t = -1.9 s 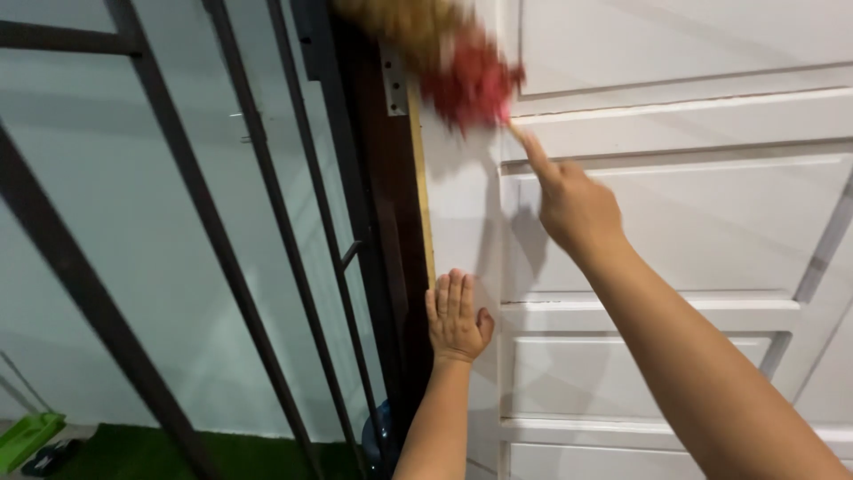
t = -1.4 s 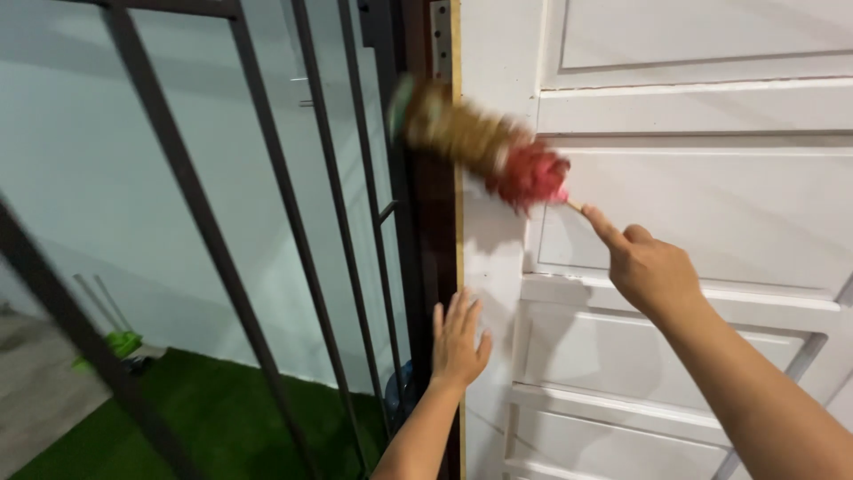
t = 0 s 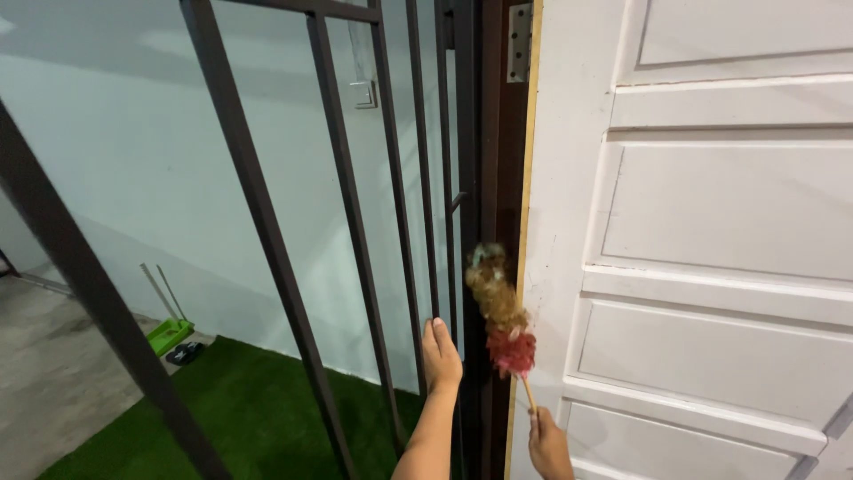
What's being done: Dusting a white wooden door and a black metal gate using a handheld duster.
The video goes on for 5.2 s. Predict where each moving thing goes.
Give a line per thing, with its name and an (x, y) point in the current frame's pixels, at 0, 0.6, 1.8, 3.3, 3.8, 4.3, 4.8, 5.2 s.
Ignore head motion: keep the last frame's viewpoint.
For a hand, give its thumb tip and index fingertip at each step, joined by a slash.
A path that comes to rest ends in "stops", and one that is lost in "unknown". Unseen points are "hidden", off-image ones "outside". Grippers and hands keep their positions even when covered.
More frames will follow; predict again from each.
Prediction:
multicolored feather duster: (507, 328) outside (511, 8) outside (504, 320) (490, 303) (475, 250) (467, 378)
left hand: (438, 319)/(445, 322) (443, 318)/(435, 314) (448, 304)/(452, 309) (435, 217)/(443, 237) (427, 226)/(433, 242) (429, 231)/(429, 243) (467, 339)/(441, 316) (390, 410)/(385, 401)
right hand: (533, 415)/(531, 409) (512, 120)/(503, 128) (512, 120)/(501, 131) (514, 76)/(520, 48) (511, 404)/(520, 390) (512, 400)/(510, 393) (465, 367)/(459, 373) outside

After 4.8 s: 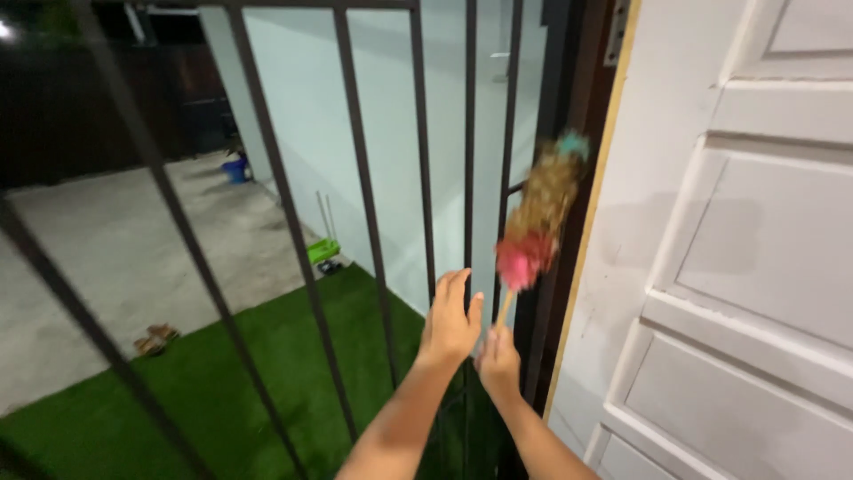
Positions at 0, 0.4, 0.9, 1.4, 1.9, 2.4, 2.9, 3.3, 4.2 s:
multicolored feather duster: (536, 229) (494, 344) (482, 378) (474, 383) (470, 389) (461, 381) (447, 387) (452, 338) (442, 245)
left hand: (475, 291)/(461, 266) (363, 293)/(359, 284) (308, 283)/(261, 260) (283, 283)/(285, 272) (285, 285)/(287, 274) (291, 285)/(298, 274) (295, 281)/(303, 278) (263, 288)/(303, 309) (289, 286)/(310, 315)
right hand: (491, 330)/(486, 335) (434, 412)/(428, 419) (427, 417)/(422, 422) (422, 438)/(412, 444) (413, 439)/(405, 445) (399, 427)/(392, 435) (389, 416)/(380, 424) (391, 393)/(382, 401) (382, 329)/(376, 343)

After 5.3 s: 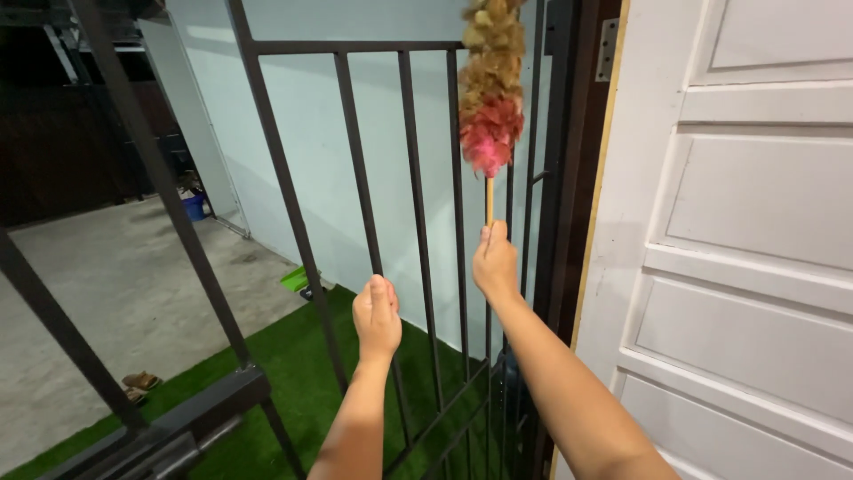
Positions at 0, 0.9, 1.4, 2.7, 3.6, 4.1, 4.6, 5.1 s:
multicolored feather duster: (492, 104) (536, 24) (442, 17) (477, 29) (316, 34) (381, 26) (216, 61) outside
left hand: (373, 279)/(391, 301) (367, 277)/(385, 298) (365, 278)/(382, 300) (401, 317)/(388, 295) (362, 341)/(372, 350) (361, 404)/(354, 392) (242, 470)/(223, 463) (233, 460)/(255, 467)
right hand: (485, 228)/(488, 231) (526, 137)/(525, 148) (445, 170)/(448, 170) (480, 162)/(473, 165) (393, 201)/(393, 196) (401, 193)/(398, 197) (312, 286)/(311, 273) (300, 251)/(291, 237)

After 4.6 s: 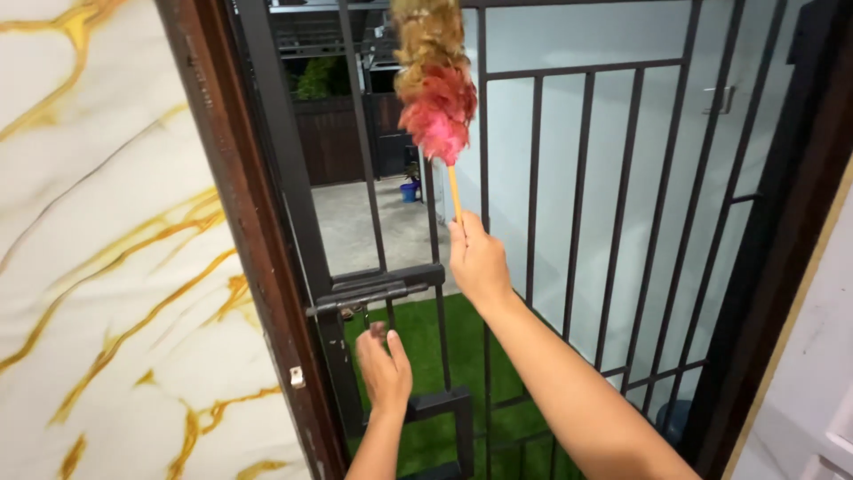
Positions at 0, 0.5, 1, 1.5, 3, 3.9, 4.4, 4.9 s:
multicolored feather duster: (436, 88) (430, 55) outside outside (417, 235) (419, 261) (426, 248) (435, 199)
left hand: (391, 334)/(383, 327) (388, 337)/(398, 350) (395, 333)/(401, 345) (389, 333)/(395, 344) (389, 336)/(393, 340) (392, 334)/(397, 339) (386, 336)/(381, 336) (399, 337)/(399, 342)
right hand: (454, 224)/(457, 219) (452, 200)/(451, 192) (397, 142)/(396, 130) (322, 141)/(324, 120) (534, 232)/(519, 226) (540, 249)/(526, 241) (553, 232)/(532, 225) (562, 174)/(553, 176)

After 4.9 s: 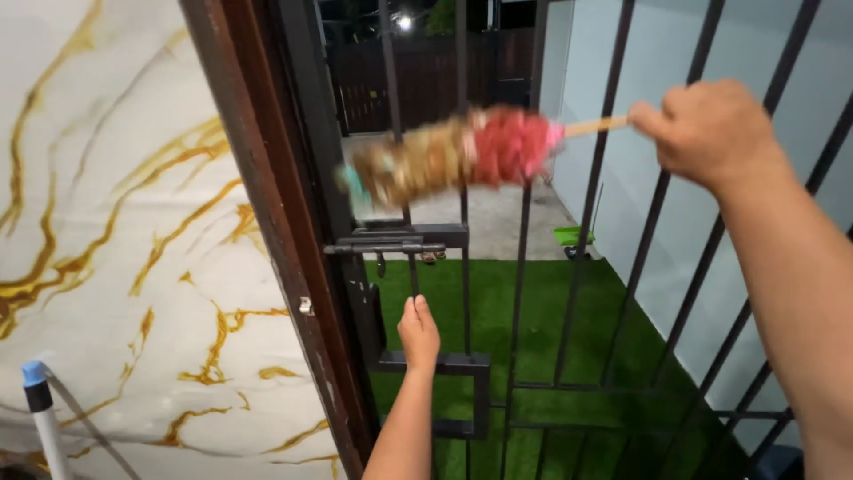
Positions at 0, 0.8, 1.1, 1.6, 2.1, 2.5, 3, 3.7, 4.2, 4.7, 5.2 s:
multicolored feather duster: (473, 149) (563, 229) (586, 354) (590, 273) (613, 124) (580, 212) (600, 49) (597, 126) (610, 238) (660, 115) (594, 295)
left hand: (420, 297)/(423, 302) (433, 302)/(433, 310) (434, 303)/(434, 313) (434, 305)/(431, 310) (432, 304)/(432, 313) (432, 302)/(431, 310) (432, 304)/(425, 305) (481, 344)/(453, 316) (489, 337)/(482, 344) (485, 342)/(478, 345) (482, 341)/(475, 346)
right hand: (655, 131)/(640, 133) (711, 274)/(704, 268) (730, 344)/(712, 330) (752, 273)/(743, 267) (800, 176)/(803, 181) (738, 248)/(738, 247) (723, 168)/(728, 170) (739, 208)/(743, 205) (702, 316)/(708, 312) (720, 245)/(722, 244) (565, 398)/(563, 394)

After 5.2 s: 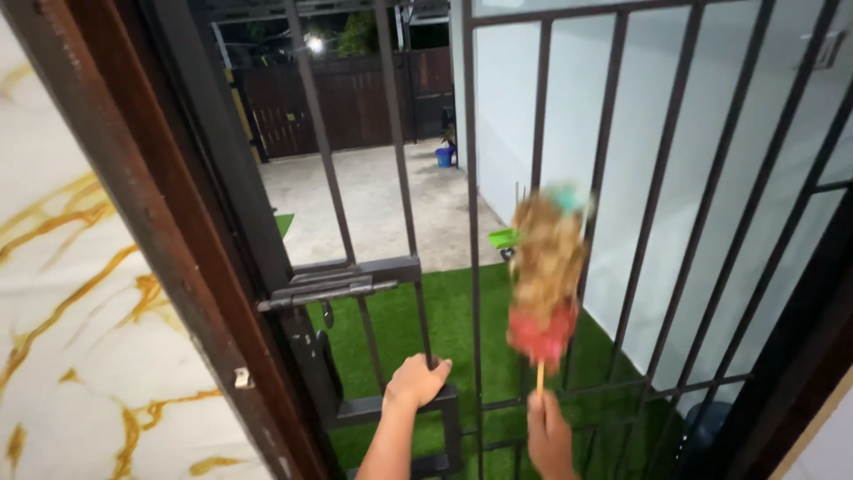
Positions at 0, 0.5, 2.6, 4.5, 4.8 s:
multicolored feather duster: (545, 296) (550, 195) (505, 444) (491, 432) (478, 435)
left hand: (448, 362)/(442, 368) (448, 362)/(441, 365) (460, 362)/(449, 377) (442, 358)/(447, 347) (437, 350)/(443, 339)
right hand: (535, 402)/(533, 399) (541, 336)/(531, 346) outside outside outside

